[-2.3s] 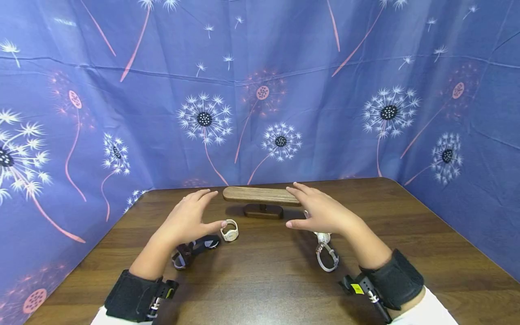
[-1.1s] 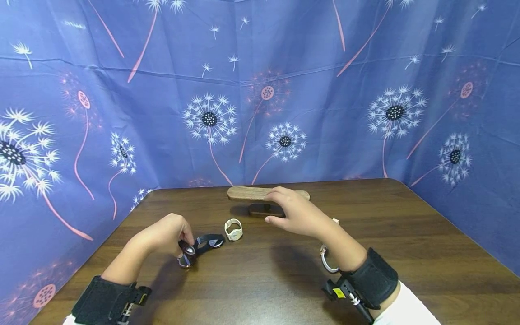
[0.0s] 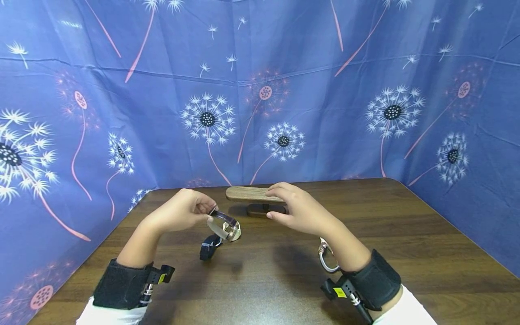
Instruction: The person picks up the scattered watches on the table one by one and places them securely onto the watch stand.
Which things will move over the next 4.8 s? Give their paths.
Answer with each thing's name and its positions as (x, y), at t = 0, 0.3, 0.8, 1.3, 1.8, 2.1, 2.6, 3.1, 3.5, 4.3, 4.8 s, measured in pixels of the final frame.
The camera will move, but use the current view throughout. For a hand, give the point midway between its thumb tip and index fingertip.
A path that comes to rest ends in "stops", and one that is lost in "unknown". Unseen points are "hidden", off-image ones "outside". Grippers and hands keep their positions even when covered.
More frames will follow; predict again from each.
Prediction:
white-faced watch with dark strap: (226, 226) (241, 218) (251, 210) (258, 210) (270, 199) (269, 201) (250, 192) (218, 175) (213, 181) (224, 195) (228, 197)
left hand: (217, 218) (231, 207) (244, 201) (254, 208) (268, 200) (273, 202) (255, 193) (225, 178) (217, 185) (228, 199) (233, 201)
right hand: (271, 206) (272, 206) (262, 215) (262, 213) (276, 203) (274, 204) (284, 190) (300, 190) (309, 204) (309, 196) (310, 198)

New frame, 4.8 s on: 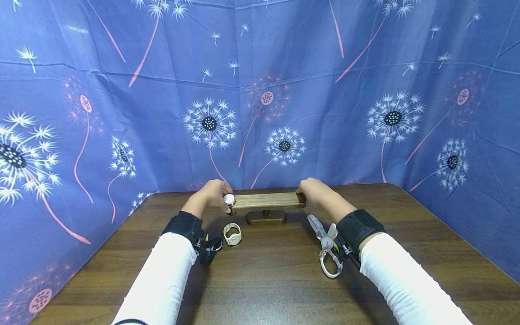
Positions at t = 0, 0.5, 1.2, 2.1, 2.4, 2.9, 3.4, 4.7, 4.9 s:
white-faced watch with dark strap: (229, 200) (240, 200) (257, 199) stops
white-faced watch with cream strap: (328, 241) (328, 241) (328, 241) (328, 241) (328, 241) (328, 241) (328, 240) (285, 205) (280, 203)
left hand: (234, 205) (246, 204) (264, 202) (260, 191) (247, 202) (240, 214) (241, 216) (286, 208) (287, 204)
right hand: (311, 203) (311, 202) (310, 203) (305, 198) (312, 207) (324, 218) (341, 228) (302, 215) (296, 213)

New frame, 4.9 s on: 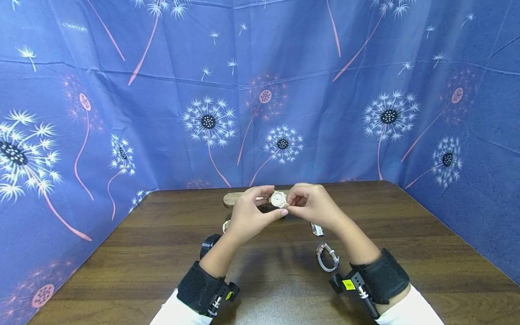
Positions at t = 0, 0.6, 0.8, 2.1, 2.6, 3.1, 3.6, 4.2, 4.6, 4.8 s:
white-faced watch with cream strap: (279, 200) (273, 196) (272, 198) (276, 198) (300, 183) (314, 191) (303, 194) (303, 195) (298, 194) (295, 195)
left hand: (285, 200) (281, 197) (280, 197) (281, 200) (264, 193) (234, 196) (229, 204) stops
right hand: (294, 209) (286, 206) (285, 199) (281, 201) (305, 183) (319, 190) (308, 194) (307, 195) (300, 195) (298, 195)

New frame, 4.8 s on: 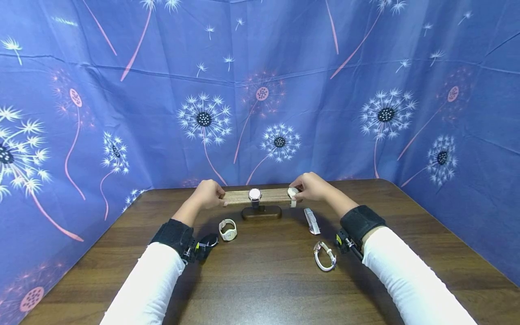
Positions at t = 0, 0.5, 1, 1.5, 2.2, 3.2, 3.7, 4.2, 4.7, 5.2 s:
white-faced watch with cream strap: (292, 194) (288, 196) (285, 195) (286, 194) (273, 195) (267, 195) stops
left hand: (226, 203) (226, 204) (227, 204) (226, 203) (227, 204) (228, 205) (224, 196) (222, 212) (218, 229) (209, 241)
right hand: (295, 195) (292, 196) (289, 197) (291, 197) (278, 197) (271, 200) (282, 191) (299, 206) (304, 212) (305, 212)

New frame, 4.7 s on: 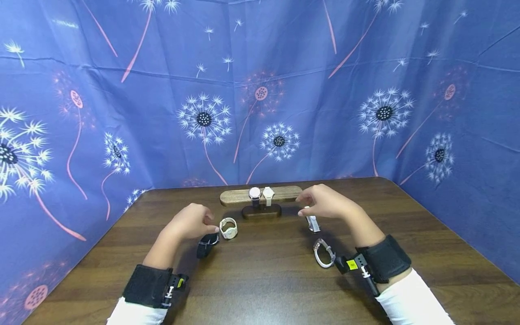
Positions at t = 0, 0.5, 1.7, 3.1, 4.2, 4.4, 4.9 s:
black watch: (208, 244) (207, 243) (242, 212) (267, 204) (260, 201) (256, 200) (253, 212)
left hand: (219, 227) (210, 239) (230, 200) (257, 203) (261, 203) (255, 198) (252, 205)
right hand: (303, 210) (304, 210) (277, 211) (272, 206) (265, 206) (264, 207) (260, 214)

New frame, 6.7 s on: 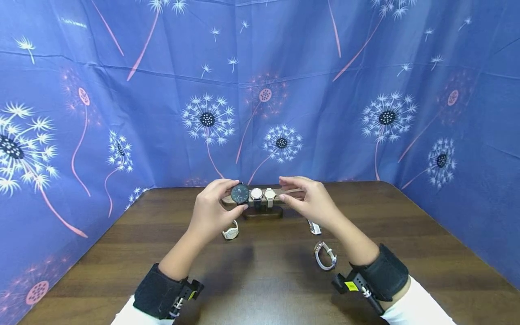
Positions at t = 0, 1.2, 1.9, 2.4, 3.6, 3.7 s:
black watch: (240, 194) (218, 188) (217, 191) (229, 196) (244, 196) (244, 196)
left hand: (247, 195) (221, 189) (221, 192) (233, 198) (249, 200) (249, 200)
right hand: (284, 189) (303, 193) (301, 197) stops

